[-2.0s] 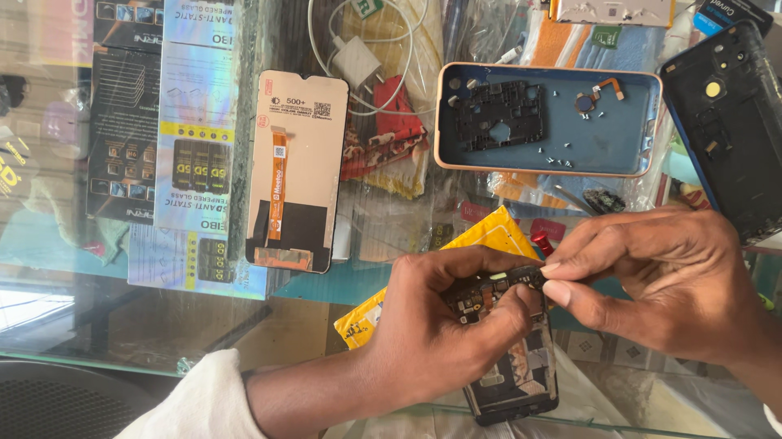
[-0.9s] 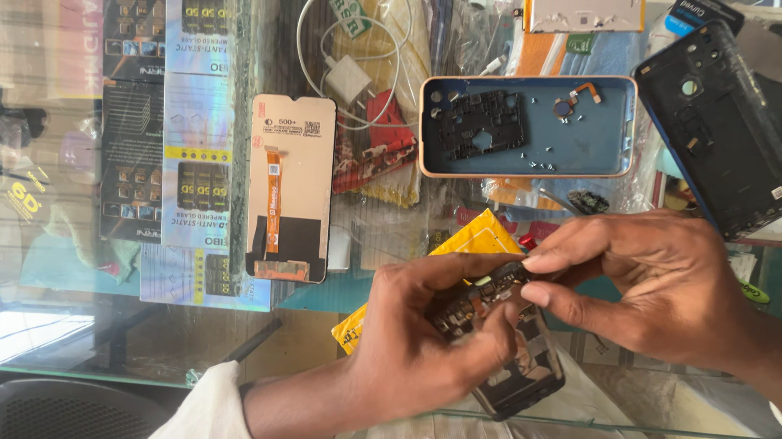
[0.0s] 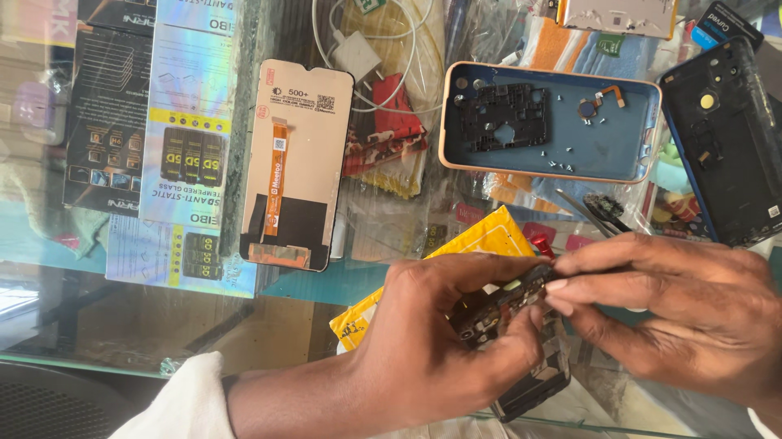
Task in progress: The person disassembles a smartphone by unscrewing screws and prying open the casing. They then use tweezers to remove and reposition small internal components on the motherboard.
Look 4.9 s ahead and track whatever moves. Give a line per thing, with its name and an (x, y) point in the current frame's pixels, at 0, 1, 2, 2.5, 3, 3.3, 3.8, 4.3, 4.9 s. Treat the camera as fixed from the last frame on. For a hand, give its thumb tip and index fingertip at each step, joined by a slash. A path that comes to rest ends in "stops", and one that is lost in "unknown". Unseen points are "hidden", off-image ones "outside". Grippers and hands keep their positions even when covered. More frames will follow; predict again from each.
opened smartphone chassis with motherboard: (516, 341) (533, 363) (534, 367) (544, 369) (548, 372) (552, 365) (558, 351) (541, 355) (519, 369)
left hand: (530, 320)/(534, 270) (530, 331)/(513, 322) (528, 329)/(511, 323) (533, 333)/(512, 329) (537, 330)/(513, 332) (544, 351)/(520, 335) (590, 432)/(576, 279) (544, 401)/(565, 296) (555, 349)/(549, 313)
right hand: (566, 309)/(562, 280) (560, 339)/(567, 300) (562, 345)/(555, 309) (563, 341)/(570, 281) (560, 334)/(581, 283) (575, 322)/(581, 275) (592, 287)/(592, 270) (584, 298)/(583, 279) (578, 334)/(579, 294)

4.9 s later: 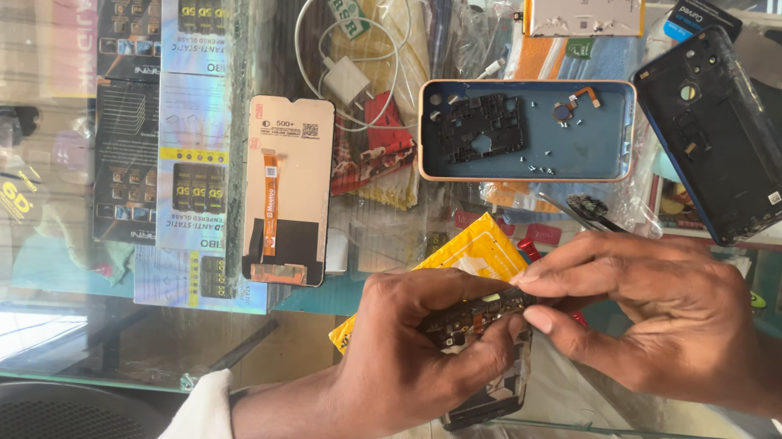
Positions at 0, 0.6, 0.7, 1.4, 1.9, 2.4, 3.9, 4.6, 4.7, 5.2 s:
opened smartphone chassis with motherboard: (484, 354) (485, 356) (486, 355) (489, 357) (511, 374) (495, 356) (517, 378) (486, 402) (486, 415) (496, 416)
metal tweezers: (584, 222) (584, 222) (584, 222) (584, 222) (584, 222) (584, 222) (584, 222) (584, 222) (584, 222) (643, 251)
left hand: (513, 333)/(511, 301) (516, 334)/(517, 296) (519, 332)/(517, 296) (507, 330)/(505, 318) (510, 361)/(511, 337) (521, 336)/(473, 322) (513, 347)/(483, 328) (488, 333)/(472, 323) (491, 347)/(472, 323) (508, 371)/(503, 346)
right hand: (540, 319)/(534, 282) (543, 316)/(537, 286) (546, 317)/(540, 287) (549, 328)/(544, 307) (564, 370)/(564, 346) (560, 401)/(566, 352) (577, 380)/(613, 355) (698, 303)/(708, 263) (687, 295)/(702, 255) (683, 285)/(681, 242)

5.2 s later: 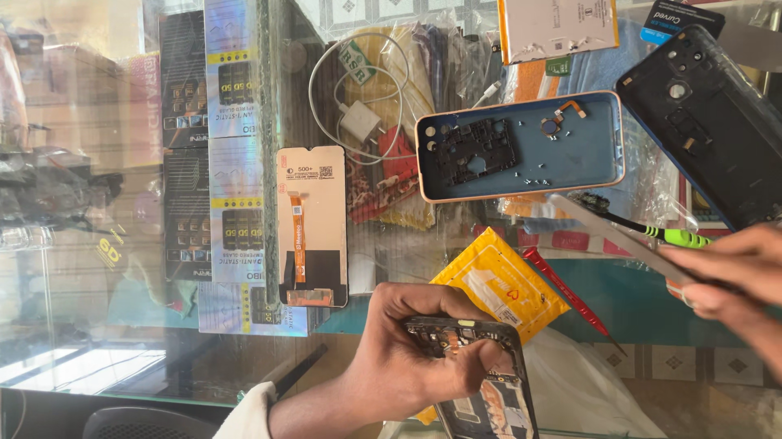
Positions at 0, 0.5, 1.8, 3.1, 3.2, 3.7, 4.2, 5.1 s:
opened smartphone chassis with motherboard: (479, 384) (490, 363) (541, 370) (546, 383) (546, 383) (548, 388) (547, 390) (554, 401)
metal tweezers: (648, 252) (672, 328) (622, 297) (631, 328) (631, 330) (639, 343) (638, 357) (648, 370)
left hand: (486, 352)/(484, 336) (486, 317)/(458, 288) (478, 333)/(494, 316) (491, 348)/(499, 336) (491, 350)/(499, 334) (493, 354)/(500, 337) (490, 357)/(503, 339) (492, 365)/(501, 351)
right hand: (683, 281)/(677, 241) (693, 332)/(684, 311) (579, 321)/(599, 283) (580, 345)/(604, 308) (579, 344)/(606, 307) (587, 352)/(618, 320) (595, 366)/(609, 335) (597, 378)/(616, 357)

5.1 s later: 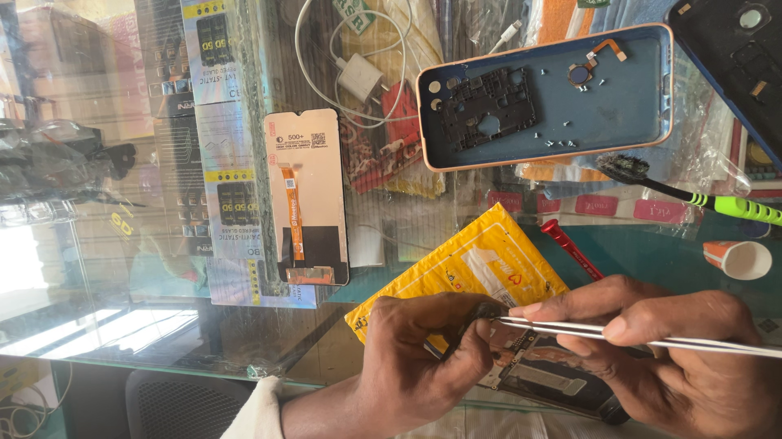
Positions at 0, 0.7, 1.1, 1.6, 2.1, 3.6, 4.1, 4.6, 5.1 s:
opened smartphone chassis with motherboard: (544, 366) (546, 369) (547, 371) (550, 376) (550, 376) (558, 391) (560, 394) (563, 396) (566, 398)
metal tweezers: (645, 337) (649, 337) (650, 340) (654, 347) (656, 345) (672, 361) (674, 370) (678, 342) (676, 316)
left hand: (482, 330)/(494, 316) (486, 331)/(504, 309) (492, 332)/(505, 317) (492, 338)/(510, 323) (492, 336)/(507, 321) (495, 349)/(512, 329) (501, 355)/(514, 347) (497, 354)/(512, 343) (500, 357)/(512, 338)
right hand: (591, 344)/(610, 324) (604, 343)/(617, 317) (599, 344)/(614, 315) (594, 349)/(620, 320) (597, 348)/(624, 309) (612, 355)/(645, 327) (608, 368)/(634, 341) (606, 354)/(652, 320) (609, 339)/(652, 295)

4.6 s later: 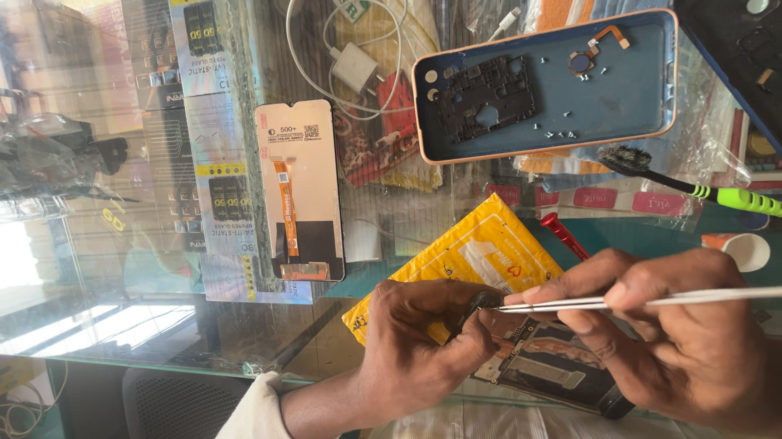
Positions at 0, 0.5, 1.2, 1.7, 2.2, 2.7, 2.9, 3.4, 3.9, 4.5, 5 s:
opened smartphone chassis with motherboard: (544, 355) (547, 356) (544, 358) (563, 350) (554, 349) (554, 353) (556, 354) (557, 357) (560, 361) (559, 359) (562, 365)
metal tweezers: (641, 300) (641, 279) (662, 338) (670, 232) (670, 332) (669, 331) (669, 320) (670, 318) (673, 311) (675, 332) (679, 311)
right hand: (581, 315)/(619, 280) (585, 303)/(620, 260) (596, 339)/(612, 308) (602, 265)/(639, 212) (577, 343)/(597, 292) (574, 333)/(603, 287) (580, 334)/(614, 291) (577, 332)/(612, 293) (583, 326)/(618, 291) (575, 331)/(611, 295) (587, 332)/(616, 293)

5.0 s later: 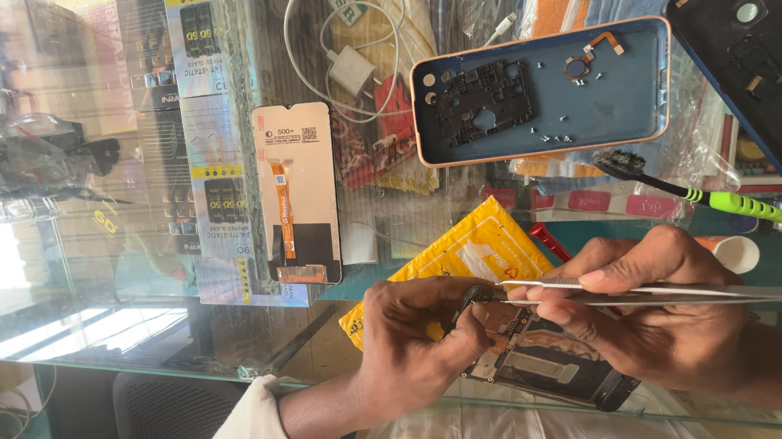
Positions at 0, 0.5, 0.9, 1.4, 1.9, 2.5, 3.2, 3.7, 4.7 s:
opened smartphone chassis with motherboard: (544, 348) (542, 346) (559, 351) (554, 351) (562, 356) (561, 372) (574, 355) (587, 368) (586, 364)
metal tweezers: (644, 294) (645, 302) (679, 264) (670, 284) (703, 254) (669, 223) stops
left hand: (480, 315)/(494, 297) (479, 310)/(491, 294) (477, 309)/(494, 297) (479, 309)/(494, 297) (470, 308)/(487, 299) (452, 316)/(465, 301) (465, 306)/(481, 283) (482, 334)/(481, 302) (478, 325)/(475, 301)
right hand: (565, 316)/(589, 279) (557, 315)/(586, 282) (593, 287)/(629, 252) (584, 314)/(614, 279) (624, 287)/(657, 252) (647, 255)/(703, 241) (628, 354)/(586, 306) (645, 364)/(605, 319) (637, 361)/(604, 310)

